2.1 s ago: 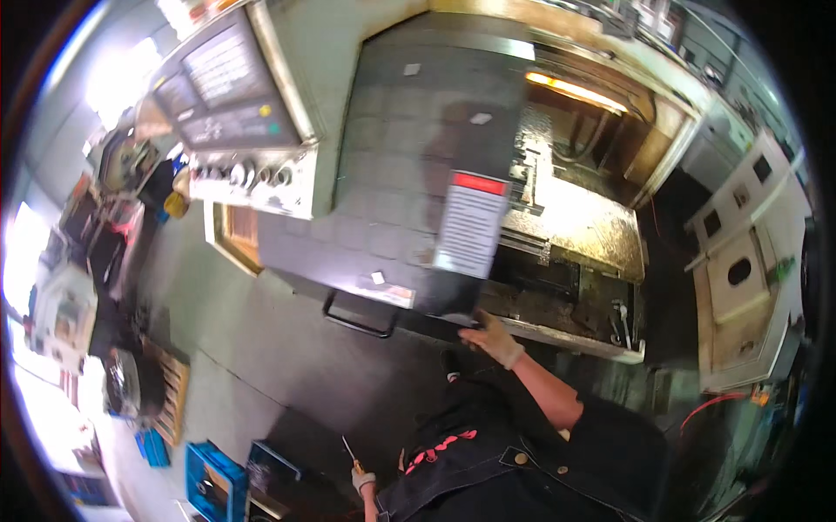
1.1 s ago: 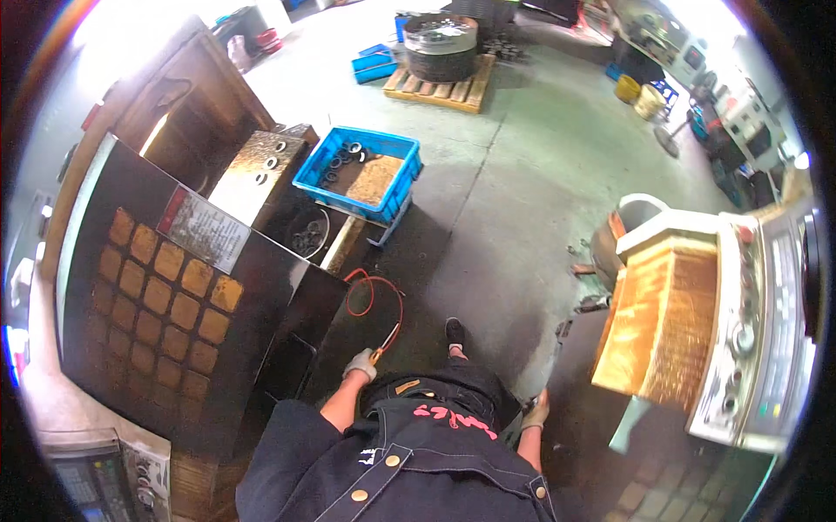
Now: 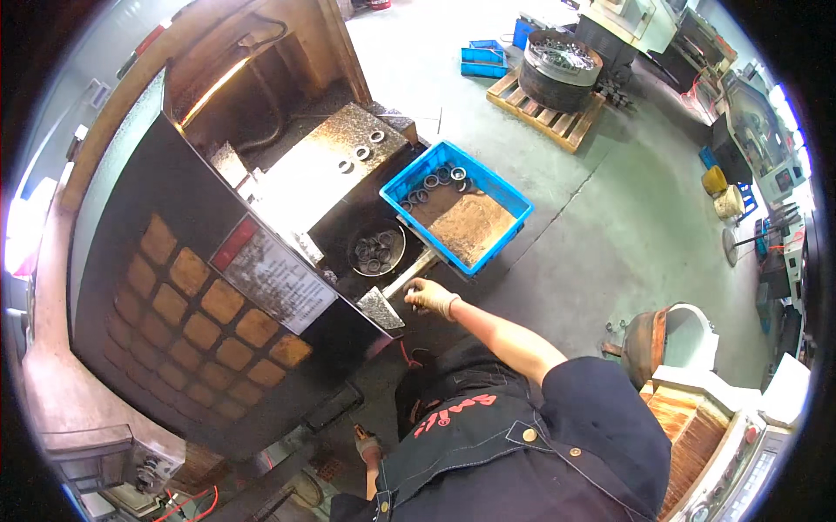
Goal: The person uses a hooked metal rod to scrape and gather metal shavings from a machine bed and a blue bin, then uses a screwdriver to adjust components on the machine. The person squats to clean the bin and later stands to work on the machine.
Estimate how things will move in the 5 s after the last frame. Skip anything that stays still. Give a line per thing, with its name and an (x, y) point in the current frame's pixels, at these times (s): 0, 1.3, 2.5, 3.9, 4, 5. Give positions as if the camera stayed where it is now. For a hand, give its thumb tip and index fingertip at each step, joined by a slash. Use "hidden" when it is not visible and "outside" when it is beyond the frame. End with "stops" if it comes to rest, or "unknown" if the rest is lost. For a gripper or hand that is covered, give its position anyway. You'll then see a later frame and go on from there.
orange-handled screwdriver: (359, 431) (404, 428) (398, 448) (328, 414) (330, 413) (320, 430)
dark sliding lathe door with rusty grid window: (209, 307) (209, 307) (209, 307) (203, 320) (205, 318) (192, 337)
small metal ring: (419, 304) (458, 184) hidden hidden hidden hidden
small metal ring: hidden hidden (366, 274) (374, 286) (374, 285) (329, 326)
left hand: (370, 434)/(357, 429) (423, 431)/(403, 432) (420, 450)/(403, 447) (336, 415)/(328, 413) (337, 414)/(329, 411) (292, 432)/(311, 420)
right hand: (404, 300)/(404, 293) (456, 202)/(455, 199) (368, 285)/(356, 290) (368, 291)/(364, 288) (368, 292)/(364, 289) (327, 335)/(325, 341)

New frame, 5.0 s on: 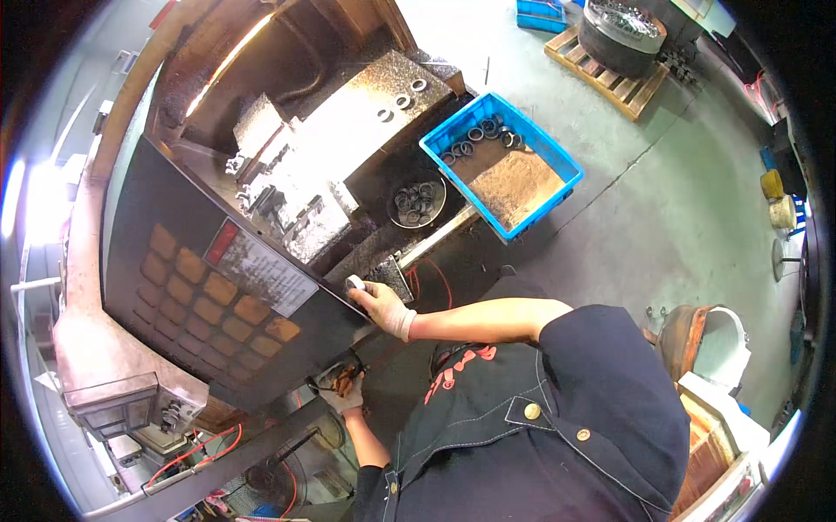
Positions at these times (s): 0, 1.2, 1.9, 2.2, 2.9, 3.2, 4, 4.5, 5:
orange-handled screwdriver: (342, 381) (330, 399) (318, 373) (288, 301) (260, 287) (262, 283) (247, 265) (250, 275) (267, 300)
dark sliding lathe door with rusty grid window: (216, 294) (206, 298) (137, 322) stops
small metal ring: (354, 283) (354, 290) (317, 314) (334, 292) (252, 235) (241, 215) (244, 201) (248, 222) (236, 228)
small metal ring: hidden hidden (228, 232) (228, 232) (228, 232) (237, 231) (242, 218) stops
left hand: (315, 382)/(334, 371) (332, 394)/(327, 382) (335, 380)/(328, 370) (306, 321)/(299, 314) (274, 301)/(272, 301) (274, 299)/(274, 303) (256, 285)/(254, 289) (260, 293)/(260, 297) (280, 310)/(280, 314)
right hand: (350, 293)/(350, 297) (348, 297)/(348, 301) (314, 316)/(317, 321) (333, 293)/(336, 303) (244, 250)/(247, 248) (230, 225)/(240, 215) (237, 214)/(244, 204) (243, 214)/(244, 217) (240, 228)/(239, 216)

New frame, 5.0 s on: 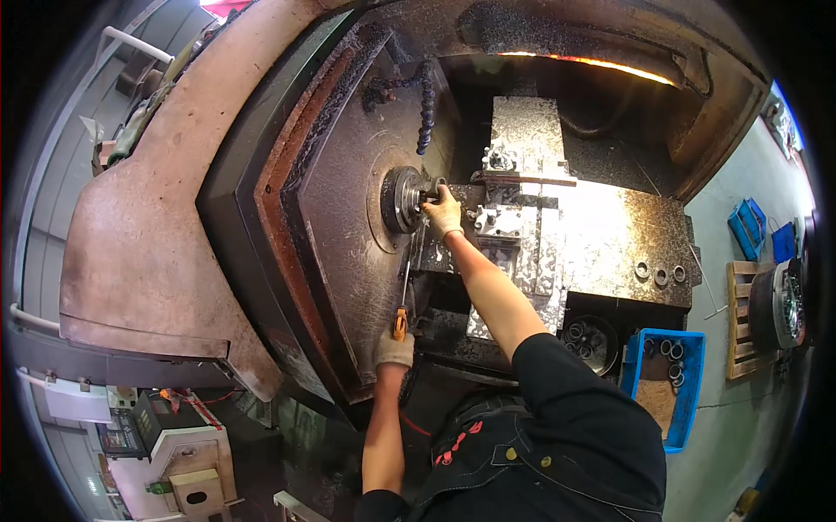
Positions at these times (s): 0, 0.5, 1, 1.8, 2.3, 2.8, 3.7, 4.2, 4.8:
orange-handled screwdriver: (404, 305) (411, 308) (412, 270) (415, 241) (410, 256) (402, 385) (249, 381) (242, 378) (236, 370)
small metal ring: (440, 184) (453, 211) hidden hidden hidden hidden hidden hidden (419, 255)
left hand: (411, 330)/(404, 328) (418, 331)/(412, 329) (406, 304)/(399, 300) (412, 272)/(404, 262) (407, 288)/(401, 281) (407, 392)/(406, 386) (251, 388)/(231, 368) (238, 388)/(230, 367) (230, 375)/(227, 359)
right hand: (431, 199)/(439, 186) (442, 215)/(449, 211) (433, 208)/(433, 210) (437, 192)/(433, 194) (426, 201)/(428, 201) (429, 198)/(429, 201) (435, 193)/(438, 179) (434, 197)/(438, 185) (421, 259)/(415, 248)

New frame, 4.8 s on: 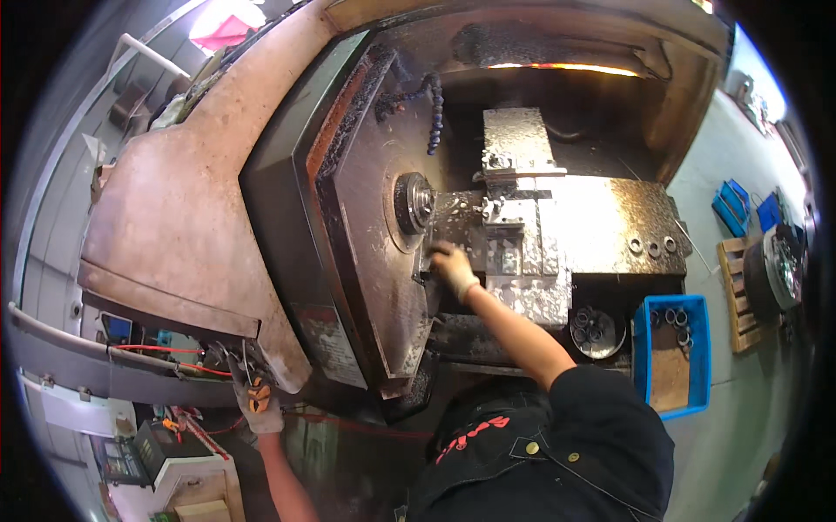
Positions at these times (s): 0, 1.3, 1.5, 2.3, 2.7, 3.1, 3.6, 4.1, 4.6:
orange-handled screwdriver: (253, 381) (389, 430) (436, 440) outside outside outside outside outside outside
dark sliding lathe door with rusty grid window: (290, 248) (383, 474) outside outside outside outside outside outside hidden
small metal ring: (432, 254) (485, 432) (544, 446) outside outside outside outside outside outside
left hand: (247, 385)/(244, 371) (395, 447)/(394, 433) (433, 460)/(445, 448) (540, 511)/(548, 513) (499, 516)/(504, 519) outside outside outside outside
right hand: (434, 259)/(427, 250) (479, 430)/(483, 398) (549, 437)/(549, 425) outside outside outside outside outside outside

